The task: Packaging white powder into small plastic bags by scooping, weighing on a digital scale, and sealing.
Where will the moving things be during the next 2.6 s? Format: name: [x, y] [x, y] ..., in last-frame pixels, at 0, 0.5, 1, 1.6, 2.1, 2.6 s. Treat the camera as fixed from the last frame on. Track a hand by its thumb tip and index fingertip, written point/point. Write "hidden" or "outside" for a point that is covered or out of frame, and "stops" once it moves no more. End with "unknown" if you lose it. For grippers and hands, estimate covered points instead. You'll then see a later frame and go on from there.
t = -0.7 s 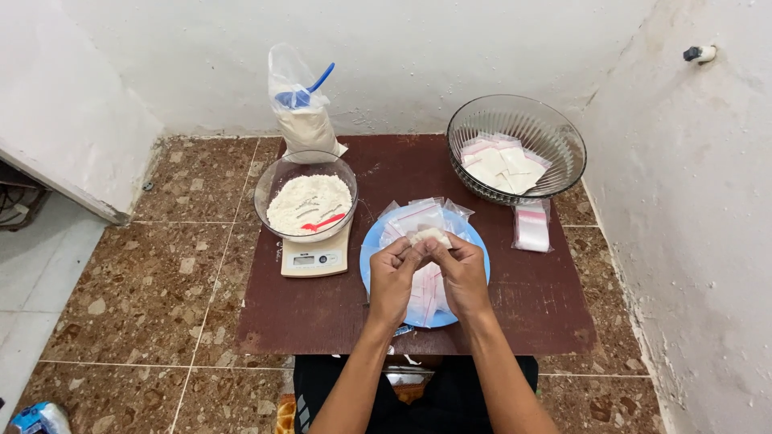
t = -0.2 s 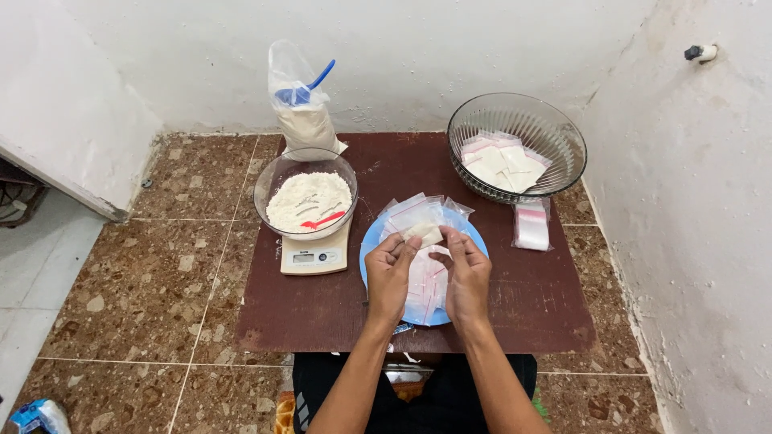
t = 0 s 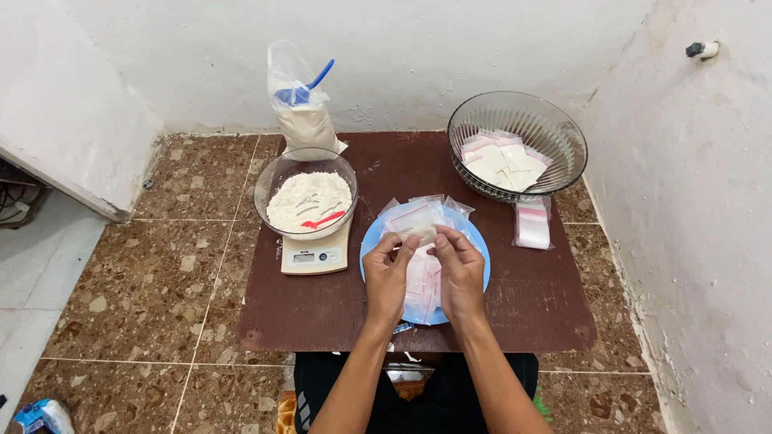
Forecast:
left hand: [420, 237]/[419, 230] [428, 244]/[407, 233] [431, 249]/[417, 240] [432, 240]/[423, 227] [435, 243]/[429, 236] [424, 238]/[419, 229]
right hand: [438, 236]/[434, 225] [427, 236]/[419, 247] [437, 232]/[428, 231] [446, 248]/[435, 248] stops

